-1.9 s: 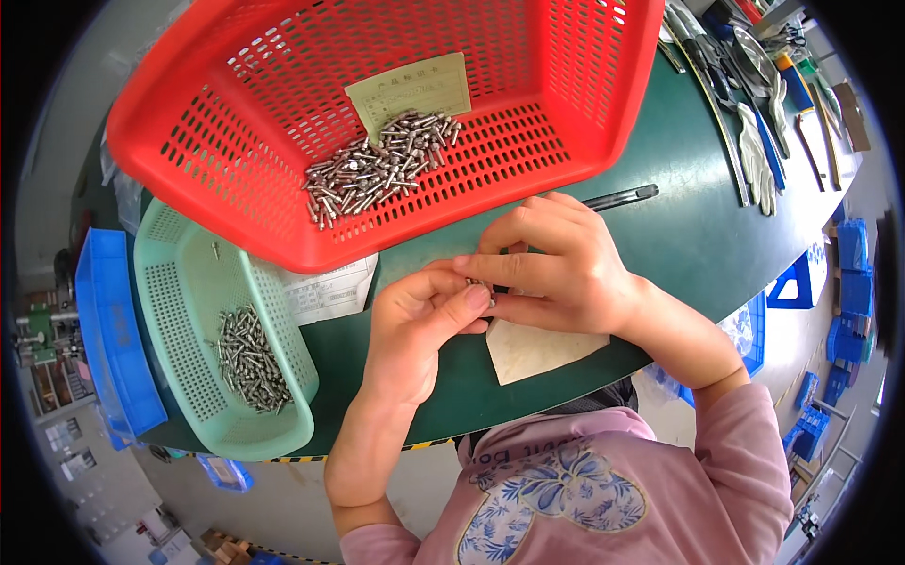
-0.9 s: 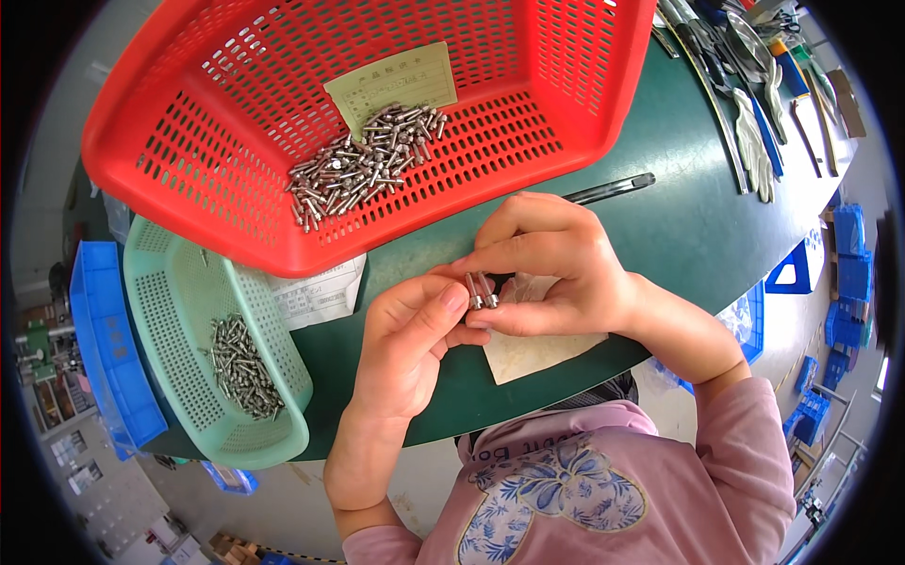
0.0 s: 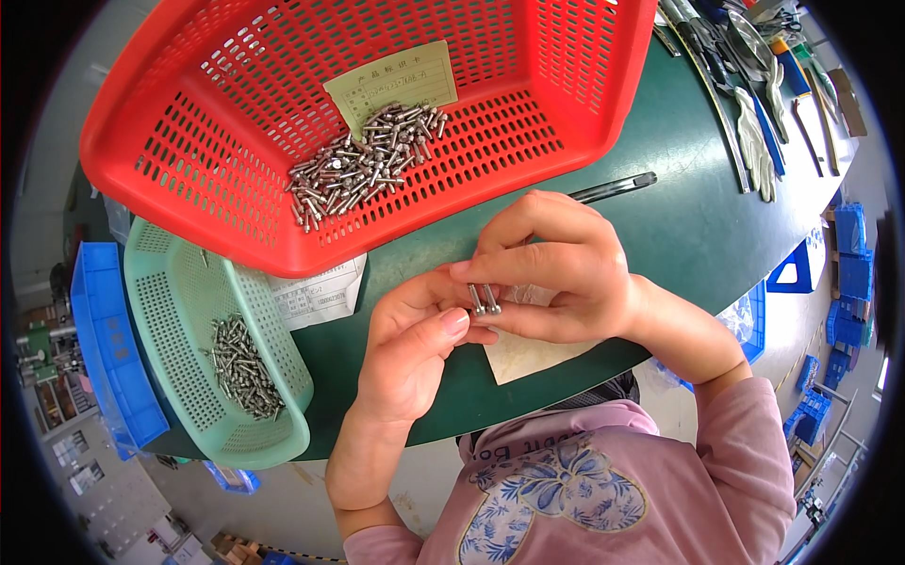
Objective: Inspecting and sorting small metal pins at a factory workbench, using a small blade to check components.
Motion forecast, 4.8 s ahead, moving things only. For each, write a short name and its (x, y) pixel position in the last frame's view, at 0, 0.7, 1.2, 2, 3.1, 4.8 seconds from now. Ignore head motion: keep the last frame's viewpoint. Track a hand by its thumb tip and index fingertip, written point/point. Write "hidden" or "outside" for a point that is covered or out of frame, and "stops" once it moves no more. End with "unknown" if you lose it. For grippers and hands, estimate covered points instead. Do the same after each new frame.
pair of small metal pins: (484, 299) (483, 304) (482, 304) (498, 324) hidden hidden
left hand: (456, 316)/(479, 278) (486, 325)/(489, 309) (480, 327)/(477, 330) (488, 318)/(492, 302) (235, 366)/(204, 349) (437, 254)/(427, 247)
right hand: (487, 303)/(463, 267) (482, 309)/(462, 273) (479, 323)/(461, 277) (488, 294)/(473, 250) (458, 120)/(451, 107) (487, 119)/(483, 102)

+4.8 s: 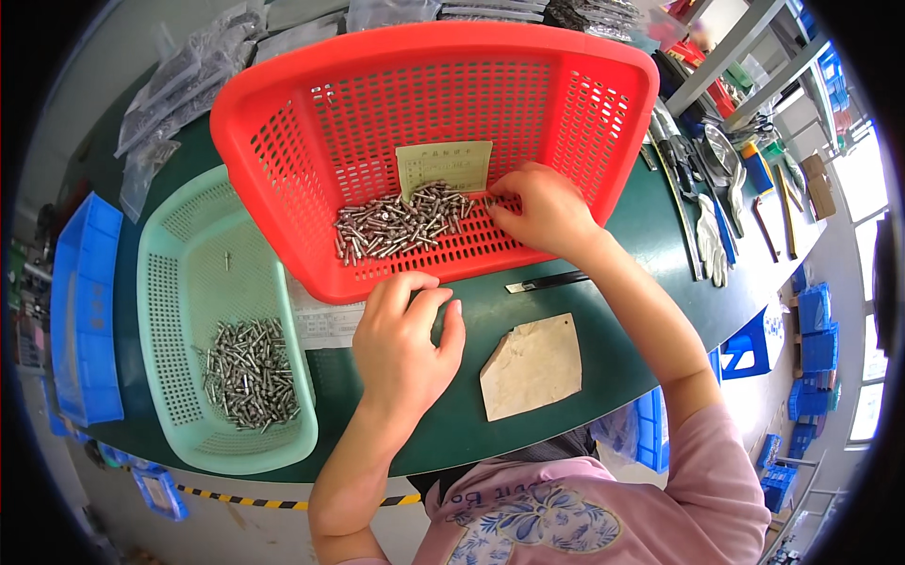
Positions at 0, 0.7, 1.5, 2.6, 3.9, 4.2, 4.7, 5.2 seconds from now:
pair of small metal pins: (491, 202) (491, 207) (501, 330) (494, 339) (493, 352) stops
left hand: (450, 306)/(445, 298) (456, 297)/(446, 293) (488, 324)/(501, 331) (472, 324)/(498, 332) (473, 344)/(494, 328) (469, 342)/(486, 329) (469, 337)/(495, 329) (459, 342)/(486, 322)
right hand: (500, 209)/(499, 194) (490, 220)/(496, 199) (492, 344)/(488, 305) (491, 352)/(489, 313) (509, 332)/(515, 312) (508, 368)/(505, 361) (496, 362)/(497, 361) (496, 358)/(495, 359)

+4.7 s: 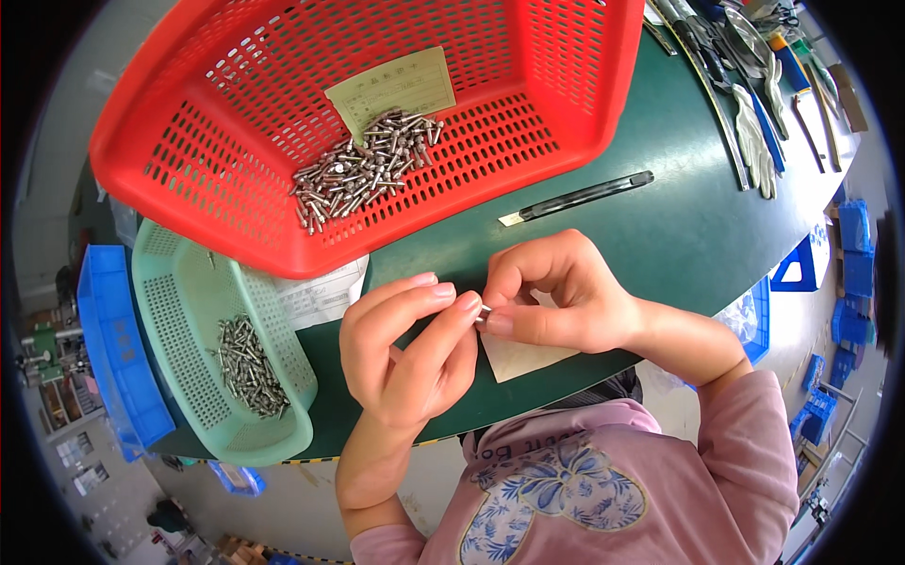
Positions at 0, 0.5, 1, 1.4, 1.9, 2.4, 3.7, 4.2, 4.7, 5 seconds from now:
pair of small metal pins: (482, 312) (475, 314) (474, 310) (317, 358) hidden hidden hidden hidden hidden hidden
pair of small metal pins: hidden hidden hidden hidden hidden hidden (468, 283) (472, 292) (472, 295) (474, 300)
left hand: (455, 296)/(473, 293) (444, 304)/(464, 283) (478, 316)/(467, 287) (318, 361)/(288, 352) (381, 238)/(365, 223) (376, 237)/(366, 235) (463, 288)/(469, 288) (442, 281)/(476, 291) (443, 285)/(477, 294) (443, 287)/(475, 300)
right hand: (487, 327)/(492, 324) (487, 321)/(489, 320) (492, 320)/(492, 313) (489, 289)/(491, 278) (405, 183)/(386, 165) (429, 164)/(430, 155) (475, 299)/(450, 255) (471, 323)/(456, 261) (471, 323)/(458, 259) (468, 327)/(455, 267)

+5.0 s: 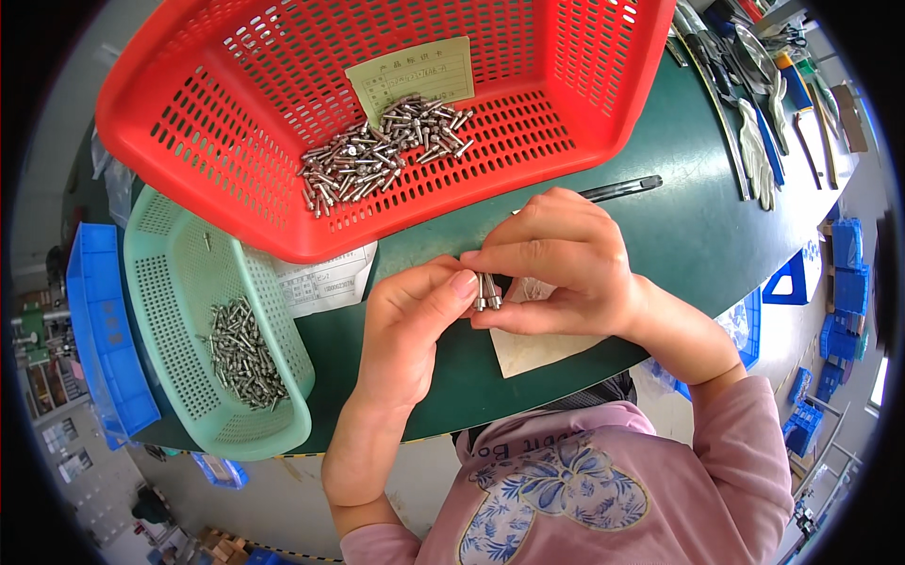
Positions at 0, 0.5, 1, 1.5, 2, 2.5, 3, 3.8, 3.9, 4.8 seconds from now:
pair of small metal pins: (488, 291) (490, 295) (494, 290) (491, 294) (462, 290) (480, 305) (483, 308) (477, 303) (476, 303) (473, 293)
left hand: (457, 276)/(489, 291) (462, 281)/(491, 299) (457, 285)/(495, 281) (491, 316)/(494, 295) (471, 291)/(461, 268) (442, 290)/(462, 284) (460, 289)/(472, 285) (447, 294)/(467, 274) (444, 294)/(464, 274) (488, 307)/(462, 279)
right hand: (479, 319)/(472, 256) (481, 321)/(474, 263) (488, 300)/(478, 255) (491, 294)/(480, 247) (493, 289)/(484, 237) (511, 313)/(501, 305) (507, 321)/(501, 310) (496, 310)/(499, 302) (495, 309)/(499, 301) (491, 301)/(490, 290)

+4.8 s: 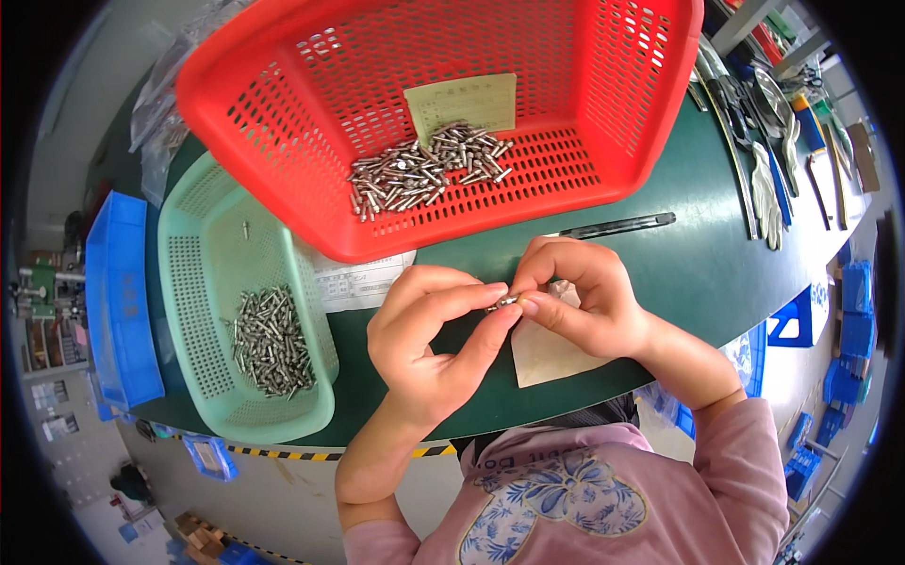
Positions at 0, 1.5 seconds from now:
left hand: (515, 316)/(497, 288) (436, 227)/(436, 224)
right hand: (518, 311)/(518, 302) (471, 165)/(472, 153)

